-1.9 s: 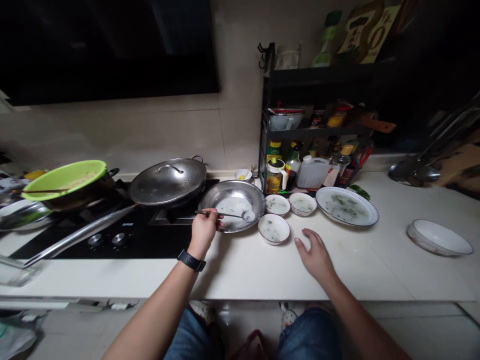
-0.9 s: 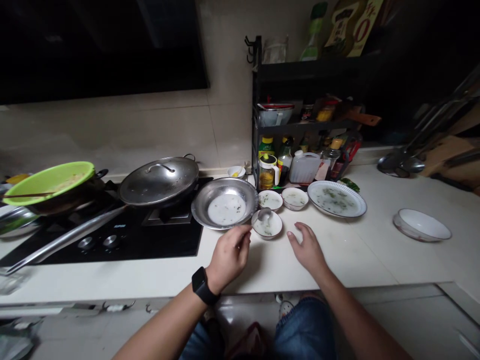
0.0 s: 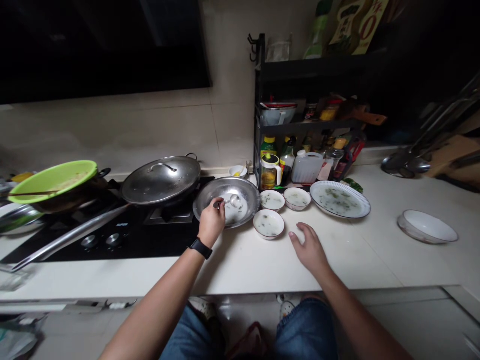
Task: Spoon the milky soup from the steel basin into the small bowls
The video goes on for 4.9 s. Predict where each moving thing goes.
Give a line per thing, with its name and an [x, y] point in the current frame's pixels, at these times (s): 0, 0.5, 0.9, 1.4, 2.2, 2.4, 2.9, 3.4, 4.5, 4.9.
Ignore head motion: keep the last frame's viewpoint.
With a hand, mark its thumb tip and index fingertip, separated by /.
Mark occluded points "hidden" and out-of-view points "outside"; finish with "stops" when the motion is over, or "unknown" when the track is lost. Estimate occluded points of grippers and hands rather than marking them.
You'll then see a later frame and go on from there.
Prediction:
long-handled metal spoon: [227, 202] [221, 207] [230, 205] [262, 225] [214, 196] [219, 204] [220, 208] [229, 205] [211, 196] [204, 204]
left hand: [222, 203]/[224, 202] [212, 201]/[211, 204] [222, 199]/[220, 201] [254, 241]/[264, 236] [212, 196]/[213, 193] [218, 196]/[219, 195] [212, 200]/[210, 204] [223, 197]/[219, 200] [208, 204]/[210, 199] [200, 207]/[203, 205]

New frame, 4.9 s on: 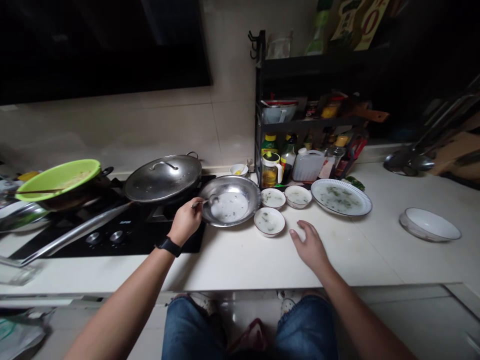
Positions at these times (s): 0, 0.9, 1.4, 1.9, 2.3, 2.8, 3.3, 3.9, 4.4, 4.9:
long-handled metal spoon: [205, 202] [220, 200] [249, 213] [260, 219] [205, 193] [225, 198] [217, 203] [247, 211] [255, 212] [204, 198]
left hand: [202, 204]/[205, 203] [210, 192]/[207, 194] [242, 211]/[242, 211] [247, 235]/[256, 229] [201, 191]/[202, 190] [221, 195]/[220, 196] [209, 197]/[206, 198] [238, 209]/[239, 209] [242, 238]/[253, 229] [200, 202]/[203, 200]

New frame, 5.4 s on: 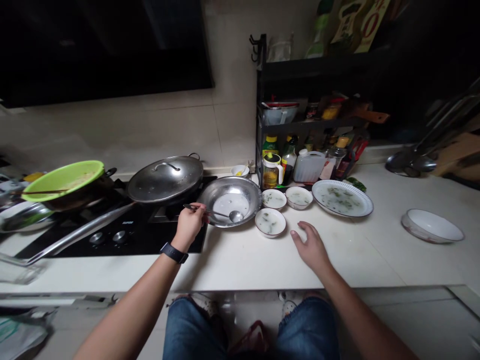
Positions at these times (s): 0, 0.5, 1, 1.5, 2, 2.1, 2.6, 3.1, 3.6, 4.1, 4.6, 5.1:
long-handled metal spoon: [215, 213] [221, 199] [248, 211] [265, 224] [207, 196] [208, 196] [227, 207] [223, 203] [254, 218] [266, 218] [266, 222] [280, 207]
left hand: [206, 206]/[204, 207] [212, 194]/[209, 194] [240, 205]/[240, 207] [253, 246]/[264, 239] [204, 196]/[204, 194] [207, 197]/[207, 194] [221, 202]/[219, 204] [216, 195]/[212, 198] [248, 222]/[253, 218] [260, 244]/[272, 229] [263, 250]/[278, 231] [205, 214]/[203, 223]
right hand: [293, 231]/[296, 225] [293, 231]/[296, 224] [293, 231]/[296, 224] [293, 231]/[296, 224] [293, 231]/[296, 224] [293, 231]/[296, 224] [293, 231]/[297, 225] [293, 231]/[296, 225] [294, 232]/[296, 225] [275, 248]/[272, 235] [271, 241]/[265, 247] [281, 209]/[281, 213]

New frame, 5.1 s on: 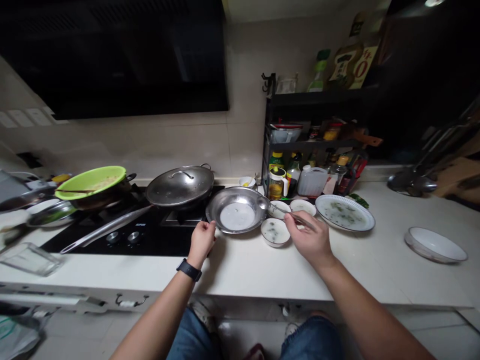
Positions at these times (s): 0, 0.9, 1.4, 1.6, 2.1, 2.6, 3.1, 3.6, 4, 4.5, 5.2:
long-handled metal spoon: [286, 214] [264, 212] [265, 212] [262, 213] [257, 214] [255, 214] [253, 214] [256, 214] [257, 213] [263, 213] [268, 210]
left hand: [216, 220]/[212, 228] [216, 219]/[213, 222] [216, 219]/[213, 223] [217, 218]/[213, 222] [191, 211]/[186, 216] [143, 210]/[126, 221] [143, 212]/[128, 221] [142, 213]/[126, 220] [196, 216]/[192, 226] [216, 212]/[214, 220] [214, 212]/[214, 219]
right hand: [287, 216]/[286, 219] [270, 215]/[268, 217] [271, 217]/[267, 217] [269, 218]/[265, 219] [264, 220]/[261, 221] [261, 218]/[258, 219] [260, 219]/[257, 219] [263, 218]/[260, 219] [264, 217]/[261, 218] [272, 217]/[269, 219] [274, 213]/[271, 215]

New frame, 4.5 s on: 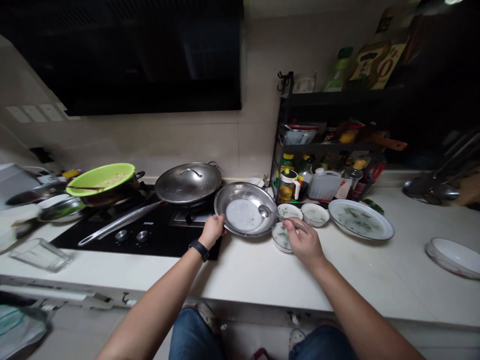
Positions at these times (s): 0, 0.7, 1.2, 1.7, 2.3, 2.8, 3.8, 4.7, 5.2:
long-handled metal spoon: [277, 218] [282, 215] [280, 207] [287, 210] [313, 216] [317, 235] [290, 215] [318, 239] [287, 212]
steel basin: [245, 209] [246, 207] [246, 200] [250, 200] [248, 201] [248, 202] [249, 201] [250, 201] [254, 202]
right hand: [287, 222]/[283, 224] [290, 218]/[285, 220] [286, 209]/[280, 206] [295, 200]/[295, 207] [322, 207]/[325, 210] [327, 241]/[321, 241] [300, 208]/[301, 208] [327, 245]/[320, 243] [293, 215]/[288, 214]

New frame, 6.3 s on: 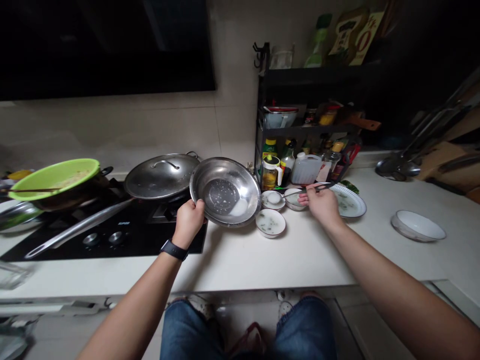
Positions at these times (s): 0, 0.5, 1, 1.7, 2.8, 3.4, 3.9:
long-handled metal spoon: [296, 192] [287, 201] [266, 201] [297, 204] [268, 198] [285, 201] [291, 223]
right hand: [304, 185]/[305, 189] [292, 206]/[286, 202] [269, 200]/[268, 200] [303, 193]/[307, 198] [273, 199]/[269, 199] [293, 192]/[296, 196] [304, 235]/[295, 233]

